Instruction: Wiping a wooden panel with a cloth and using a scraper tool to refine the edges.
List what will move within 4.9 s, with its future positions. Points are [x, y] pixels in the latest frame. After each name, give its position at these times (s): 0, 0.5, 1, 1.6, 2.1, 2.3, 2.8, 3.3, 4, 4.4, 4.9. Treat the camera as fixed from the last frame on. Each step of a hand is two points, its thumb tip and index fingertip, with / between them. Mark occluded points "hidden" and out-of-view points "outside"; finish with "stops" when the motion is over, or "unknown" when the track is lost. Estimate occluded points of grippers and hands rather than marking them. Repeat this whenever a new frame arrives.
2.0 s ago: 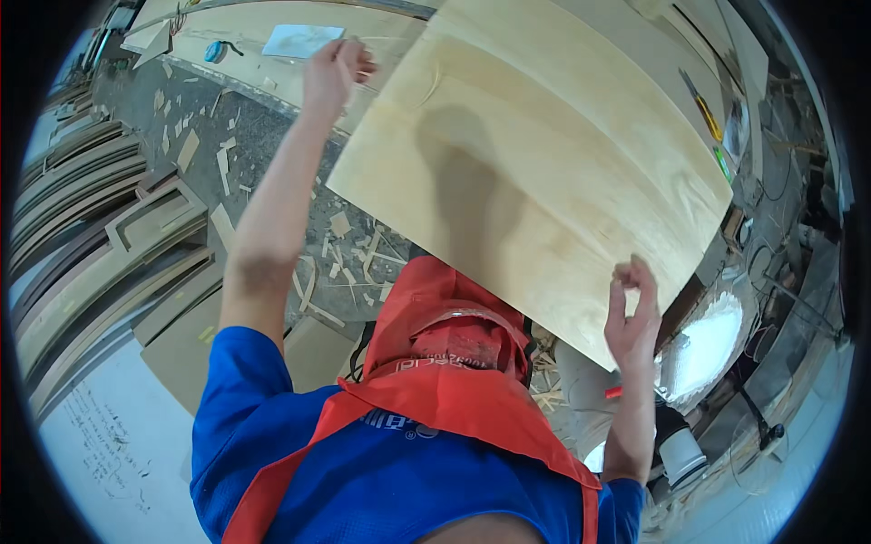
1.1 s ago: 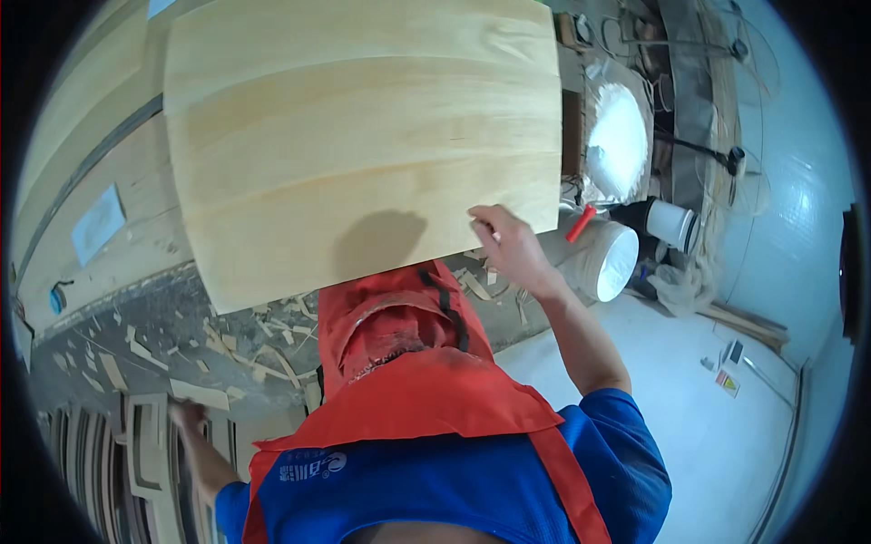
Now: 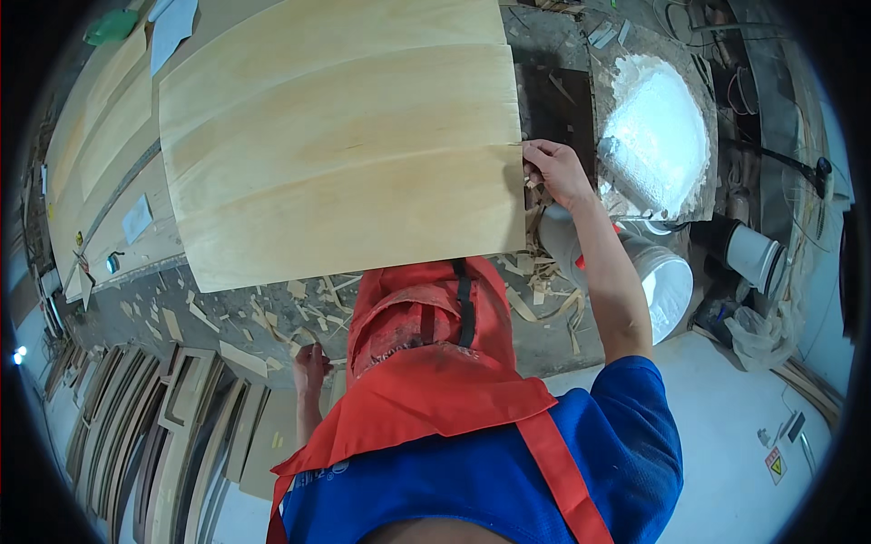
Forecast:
long thin wood veneer strip: [351, 163] [348, 167] [358, 168] [339, 183] [330, 191] [339, 189] [262, 228] [229, 242] [210, 395] hidden hidden
left hand: [316, 343]/[321, 347] [314, 341]/[318, 346] [316, 339]/[320, 342] [311, 333]/[316, 337] [235, 280]/[221, 273] [200, 237]/[184, 225] [208, 219]/[190, 209] [179, 222]/[178, 219] [258, 397]/[256, 392] [254, 357]/[257, 356] [238, 248]/[209, 225]
right hand: [524, 148]/[516, 152] [526, 154]/[519, 155] [535, 174]/[531, 174] [551, 197]/[550, 199] [584, 218]/[581, 218] [609, 242]/[604, 241] [746, 392]/[743, 373] [630, 386]/[627, 380] [225, 309]/[220, 298] [264, 282]/[251, 263] [252, 263]/[236, 226]

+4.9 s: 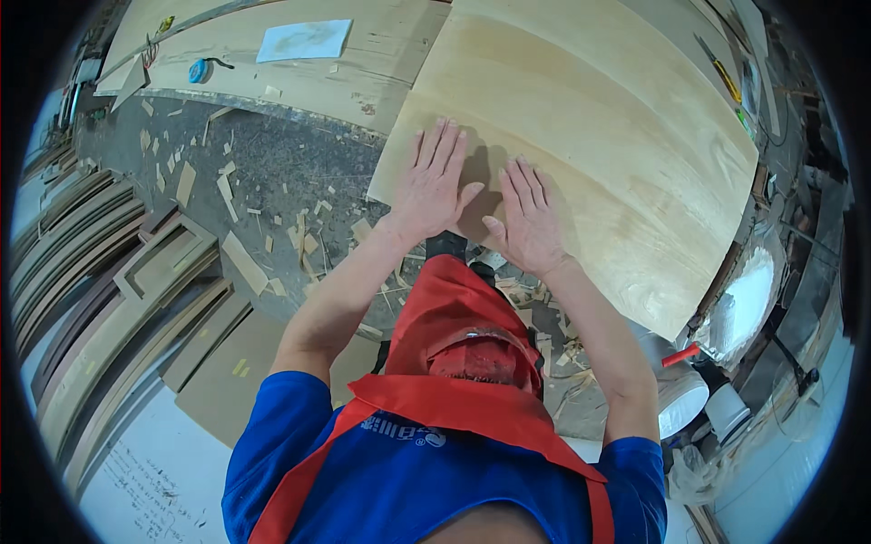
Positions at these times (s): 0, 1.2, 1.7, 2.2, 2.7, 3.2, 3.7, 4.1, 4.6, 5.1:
left hand: [477, 189]/[463, 136] [418, 112]/[390, 84] [407, 102]/[400, 79] [480, 173]/[484, 131] [489, 187]/[501, 142] [499, 190]/[506, 142] [539, 230]/[563, 187] [556, 232]/[581, 194] [553, 234]/[579, 194] [585, 247]/[611, 210]

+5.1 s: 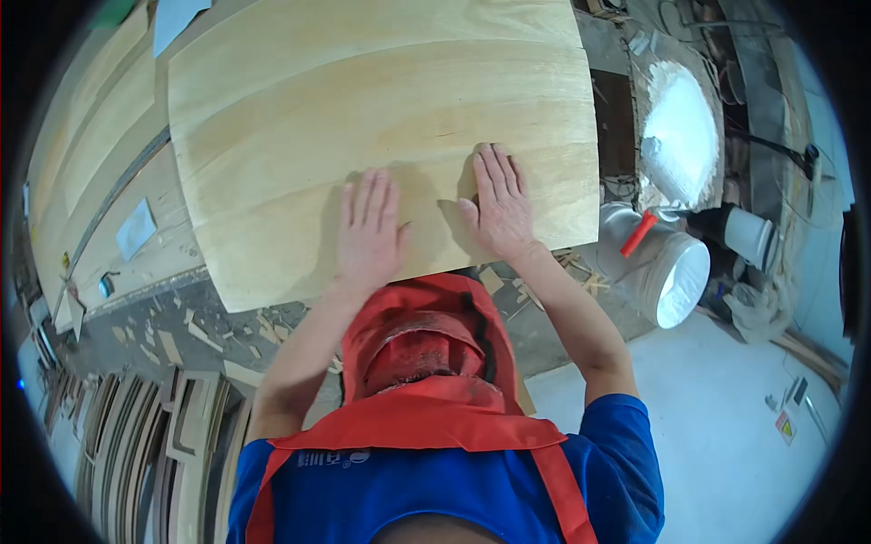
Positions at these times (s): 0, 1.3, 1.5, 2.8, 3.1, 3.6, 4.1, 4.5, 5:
left hand: [404, 228]/[392, 181] [509, 217]/[506, 173] [501, 215]/[499, 170] [493, 206]/[490, 164] stops
right hand: [466, 200]/[481, 157] [520, 204]/[529, 163] [519, 205]/[528, 161] [498, 205]/[508, 159] [496, 202]/[508, 156] [526, 186]/[549, 146] [539, 180]/[565, 143] unknown

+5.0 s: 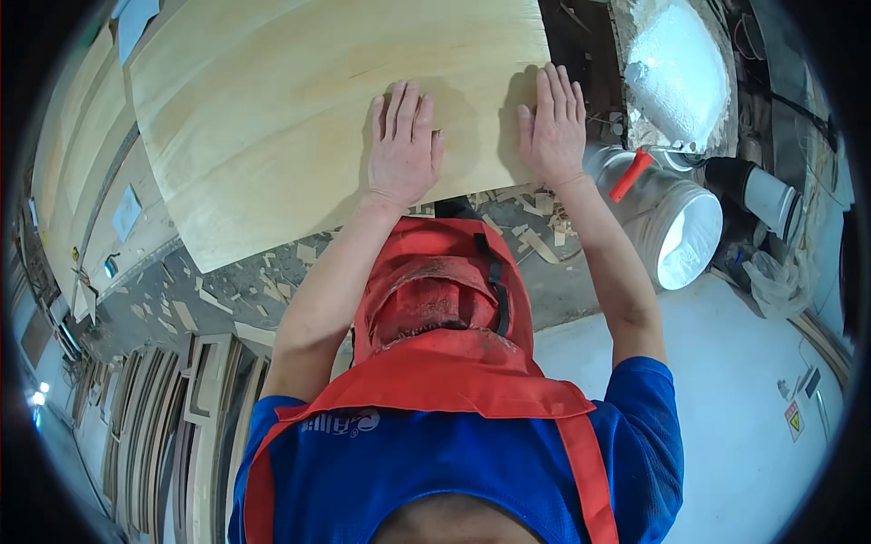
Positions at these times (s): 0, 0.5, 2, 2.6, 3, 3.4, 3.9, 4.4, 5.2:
left hand: [443, 134]/[428, 92] [408, 150]/[372, 112] [248, 193]/[207, 203] unknown
right hand: [521, 106]/[539, 69] [462, 129]/[468, 88] [487, 111]/[483, 77] [490, 114]/[489, 77] [486, 116]/[483, 80] [490, 119]/[488, 82] [490, 124]/[486, 88] [477, 128]/[477, 89] [579, 141]/[590, 128]

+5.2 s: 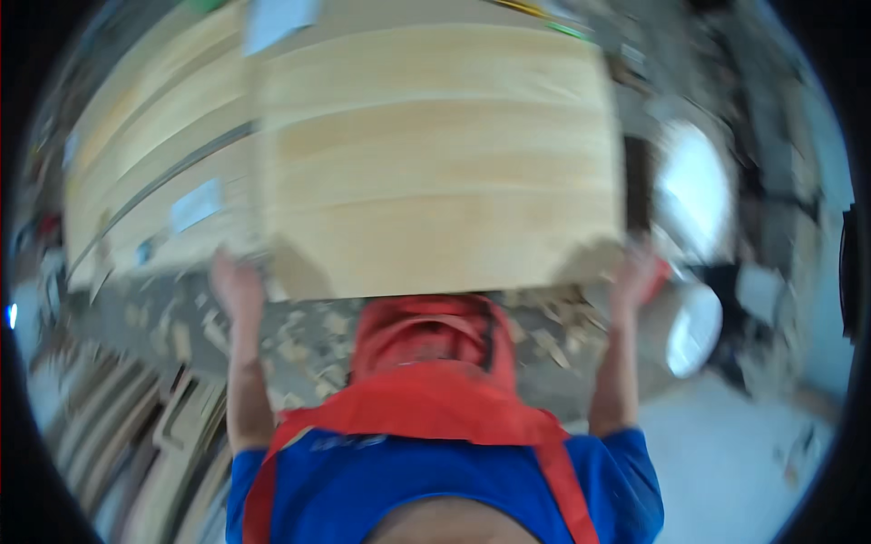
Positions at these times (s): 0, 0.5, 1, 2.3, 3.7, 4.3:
white rectangular plastic scraper: [196, 205] [195, 204] [175, 211] [476, 238] [607, 214] [607, 215]
left hand: [260, 254]/[238, 238] [234, 216]/[219, 181] [207, 186]/[193, 181] [258, 182]/[247, 164] unknown
right hand: [630, 255]/[637, 246] [519, 297]/[536, 281] [448, 270]/[464, 242] [485, 229]/[513, 217] [587, 201]/[610, 195] [574, 205]/[595, 197]

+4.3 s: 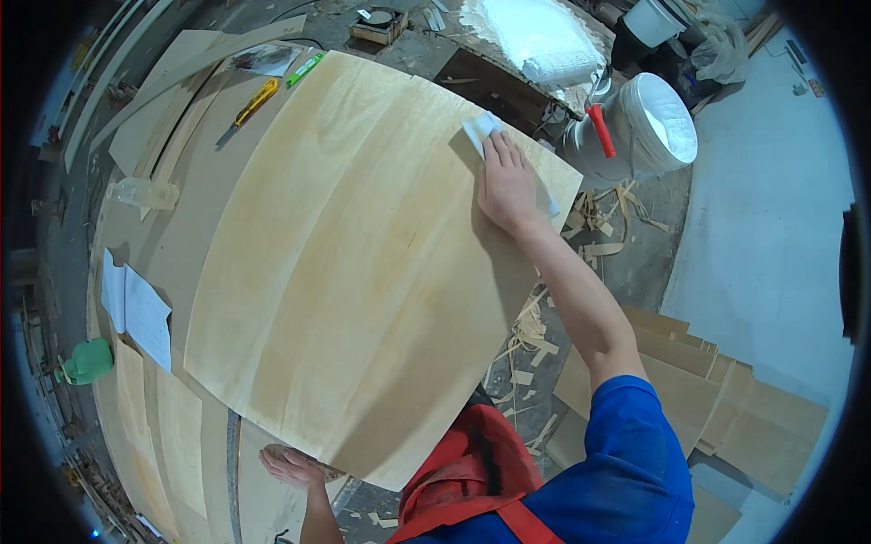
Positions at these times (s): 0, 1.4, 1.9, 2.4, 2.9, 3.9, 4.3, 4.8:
white rectangular plastic scraper: [509, 165] [470, 242] [460, 264] [390, 371] [353, 462] [361, 414] [374, 425] [472, 385]
left hand: [284, 450]/[262, 449] [286, 446]/[265, 444] [286, 448]/[267, 444] [287, 445]/[268, 440] [287, 442]/[270, 436] [285, 441]/[267, 437] [287, 439]/[270, 435] [283, 432]/[264, 429]
right hand: [478, 183]/[481, 155] [440, 267]/[441, 230] [414, 299]/[416, 263] [380, 377]/[375, 349] [352, 466]/[332, 451] [358, 438]/[338, 422] [380, 444]/[361, 426] [444, 406]/[433, 389]

